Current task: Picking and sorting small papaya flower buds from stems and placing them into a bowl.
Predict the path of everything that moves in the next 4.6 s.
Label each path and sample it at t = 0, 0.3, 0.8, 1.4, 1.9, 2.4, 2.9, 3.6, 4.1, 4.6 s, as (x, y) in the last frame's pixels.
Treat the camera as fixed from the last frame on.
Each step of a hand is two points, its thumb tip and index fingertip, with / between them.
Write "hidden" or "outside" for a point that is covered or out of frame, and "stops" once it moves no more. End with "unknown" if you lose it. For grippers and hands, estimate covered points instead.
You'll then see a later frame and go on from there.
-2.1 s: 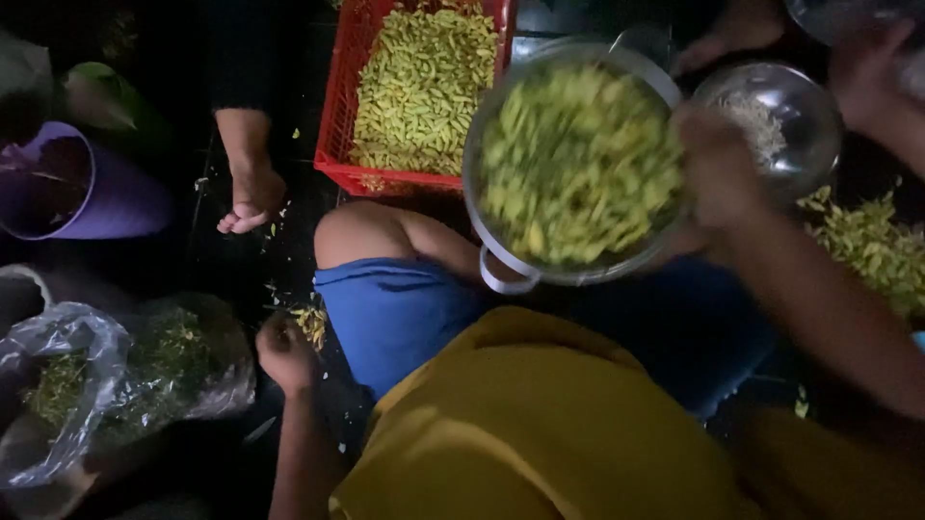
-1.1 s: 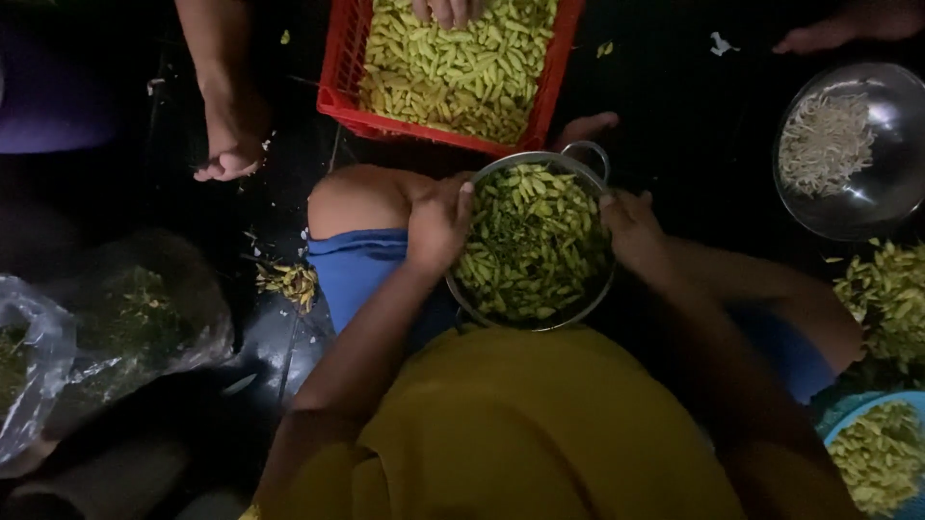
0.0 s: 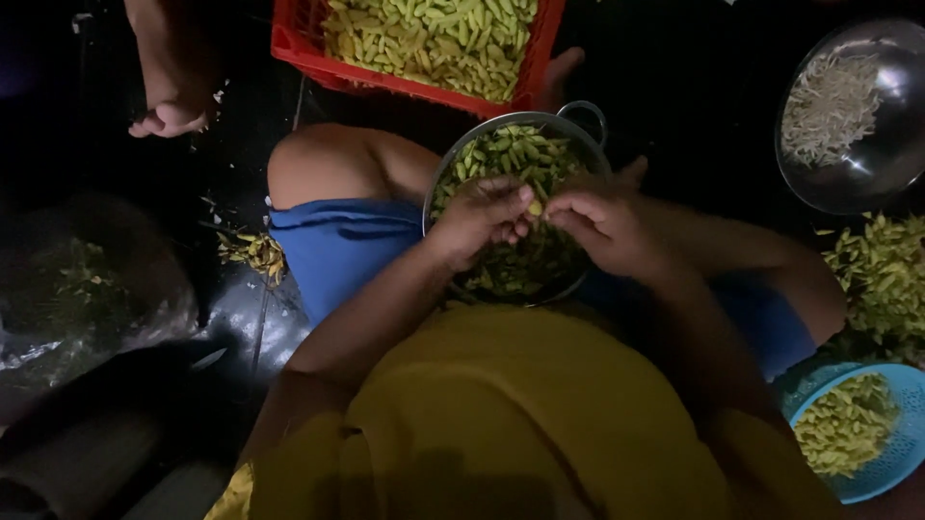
small handful of green flower buds: (535, 208) (493, 189) (520, 211) (503, 205) (509, 208) (501, 218) (500, 215) (490, 219) (485, 209) (479, 199)
left hand: (529, 190)/(531, 200) (492, 171)/(501, 165) (533, 212)/(532, 206) (502, 190)/(513, 187) (521, 211)/(514, 200) (506, 216)/(501, 205) (508, 224)/(507, 223) (501, 224)/(500, 226) (482, 214)/(488, 217) (500, 200)/(501, 207)
right hand: (552, 208)/(547, 200) (551, 209)/(556, 194) (540, 215)/(550, 207) (542, 170)/(548, 163) (529, 205)/(544, 204) (510, 160)/(517, 147) (504, 174)/(496, 154) (509, 207)/(511, 204) (490, 170)/(494, 157) (521, 215)/(523, 204)

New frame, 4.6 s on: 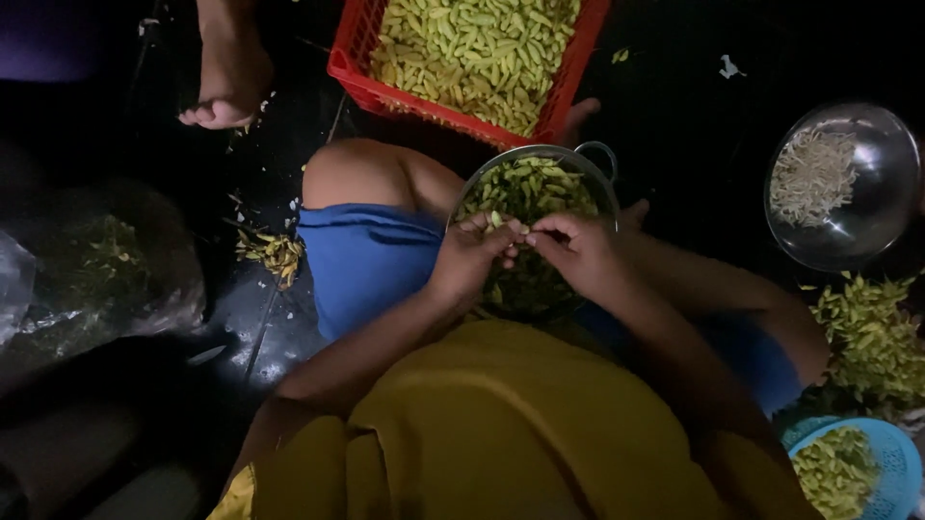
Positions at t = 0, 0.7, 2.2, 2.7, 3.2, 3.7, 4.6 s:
small handful of green flower buds: hidden hidden hidden hidden hidden (530, 222) (533, 259)
left hand: (517, 223)/(516, 230) (507, 70)/(495, 23) (524, 242)/(523, 231) (523, 252)/(526, 244) (525, 251)/(527, 245) (522, 240)/(519, 224) (531, 273)/(534, 259)
right hand: (535, 240)/(536, 231) (560, 208)/(561, 203) (537, 186)/(539, 175) (551, 183)/(550, 179) (523, 204)/(537, 195) (539, 233)/(533, 216) (559, 223)/(555, 231)

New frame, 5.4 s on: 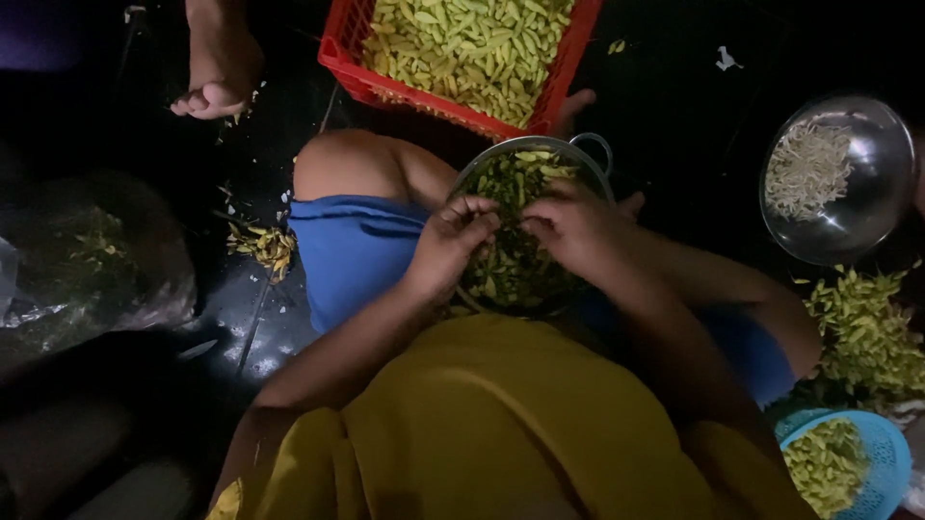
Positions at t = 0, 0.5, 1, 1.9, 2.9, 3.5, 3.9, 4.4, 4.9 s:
small handful of green flower buds: (528, 241) (527, 233) (512, 220) (511, 233) (498, 225) hidden hidden hidden hidden
small handful of green flower buds: hidden hidden hidden hidden hidden hidden (557, 209) (533, 205) (532, 221)
left hand: (494, 221)/(495, 211) (517, 230)/(512, 221) (482, 195)/(490, 203) (500, 208)/(507, 219) (529, 235)/(517, 217) (477, 79)/(466, 24) (551, 229)/(548, 196) (529, 208)/(526, 196) (531, 231)/(521, 217)
right hand: (526, 221)/(527, 212) (535, 219)/(540, 219) (540, 224)/(543, 216) (530, 220)/(534, 232) (529, 215)/(535, 216) (546, 251)/(554, 244) (563, 212)/(561, 202) (547, 210)/(552, 199) (545, 209)/(545, 215)

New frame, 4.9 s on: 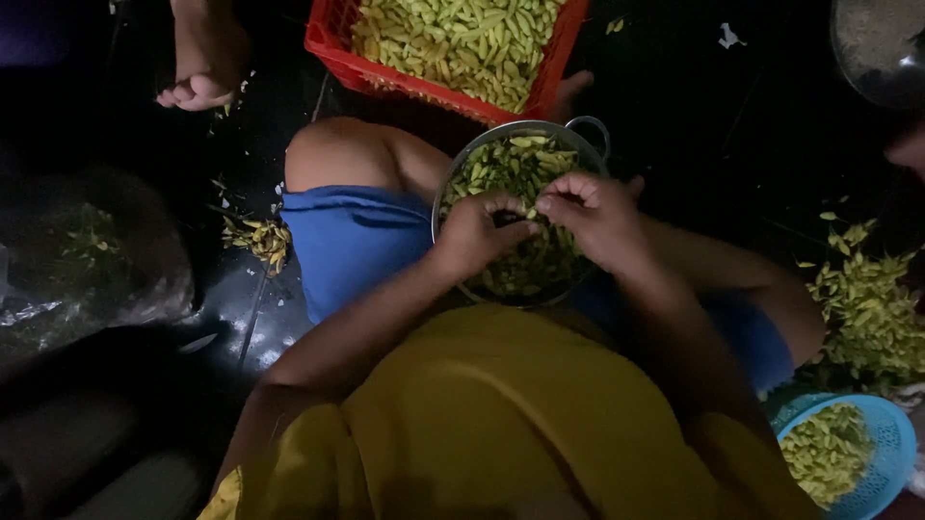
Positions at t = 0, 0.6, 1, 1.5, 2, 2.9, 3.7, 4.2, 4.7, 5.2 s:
small handful of green flower buds: (530, 212) (510, 190) (505, 197) (499, 207) (533, 208) (521, 200) hidden hidden hidden hidden
small handful of green flower buds: hidden hidden hidden hidden hidden hidden hidden (535, 174) (507, 176) (502, 182)
left hand: (529, 223)/(520, 208) (505, 203)/(514, 196) (529, 208)/(526, 208) (501, 193)/(505, 190) (534, 220)/(532, 205) (515, 190)/(517, 194) (495, 83)/(486, 36) (532, 184)/(527, 165) (503, 178)/(510, 161) (517, 188)/(513, 184)
right hand: (543, 200)/(543, 207) (559, 229)/(568, 224) (535, 220)/(536, 211) (536, 216)/(537, 209) (562, 190)/(560, 200) (539, 211)/(536, 203) (546, 171)/(553, 158) (546, 173)/(543, 179) (528, 190)/(529, 180) (527, 202)/(529, 186)

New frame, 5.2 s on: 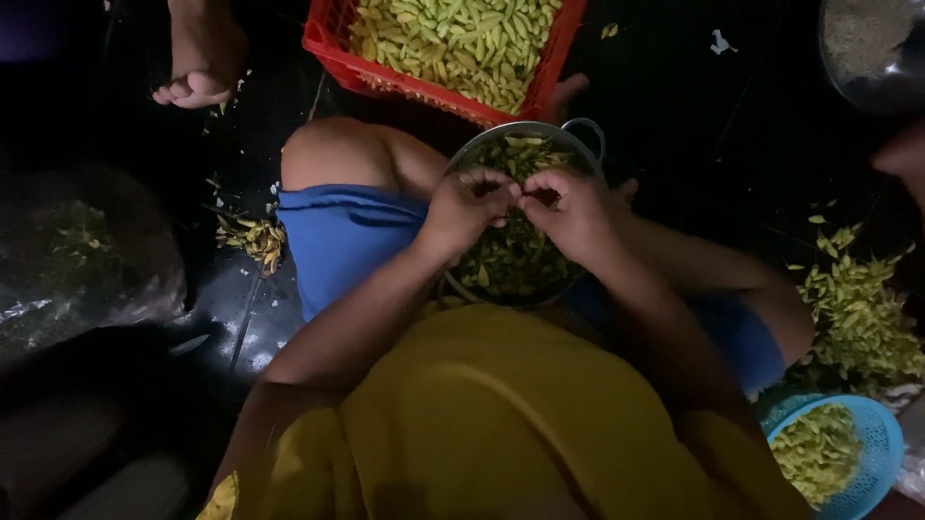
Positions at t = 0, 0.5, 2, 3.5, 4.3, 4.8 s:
small handful of green flower buds: (501, 183) (497, 189) hidden (479, 171) (509, 206) (494, 184)
left hand: (516, 189)/(511, 186) (498, 176)/(503, 169) (498, 174)/(503, 167) (479, 154)/(486, 150) (516, 193)/(516, 193) (520, 181)/(513, 179)
right hand: (525, 203)/(527, 188) (539, 188)/(546, 191) (521, 201)/(525, 184) (518, 252)/(517, 244) (538, 210)/(535, 206) (541, 174)/(545, 172)

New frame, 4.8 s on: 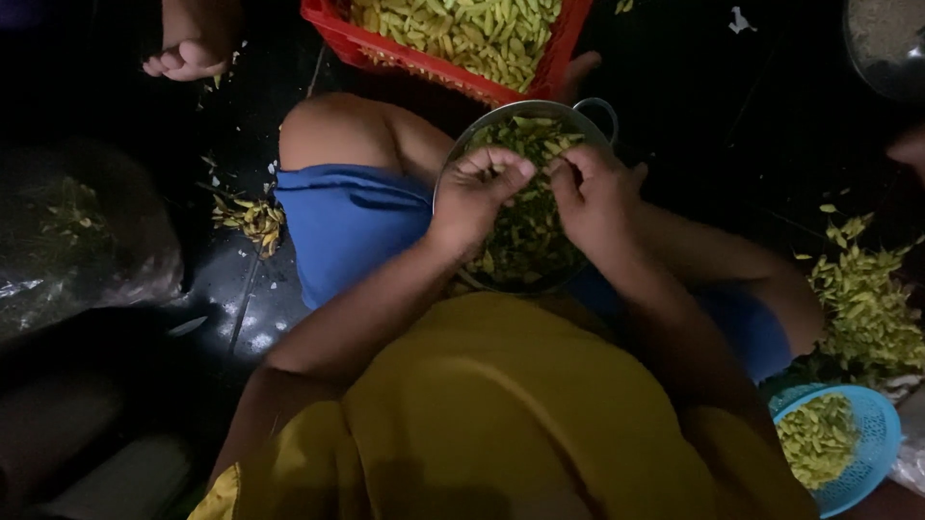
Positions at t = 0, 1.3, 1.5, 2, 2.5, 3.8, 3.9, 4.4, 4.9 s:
small handful of green flower buds: (503, 170) (489, 139) (484, 142) (472, 151) (461, 160) (496, 183) (497, 184) (496, 164) (458, 160)
left hand: (530, 168)/(522, 166) (493, 147)/(492, 121) (478, 147)/(483, 133) (509, 171)/(501, 164) (460, 141)/(468, 145) (505, 188)/(493, 170) (502, 180)/(494, 179) (486, 153)/(489, 158) (449, 142)/(462, 136)
right hand: (552, 161)/(556, 159) (511, 169)/(516, 156) (496, 184)/(503, 173) (517, 177)/(531, 173) (481, 203)/(480, 198) (517, 194)/(509, 178) (519, 189)/(519, 176) (531, 182)/(528, 188) (470, 250)/(476, 227)

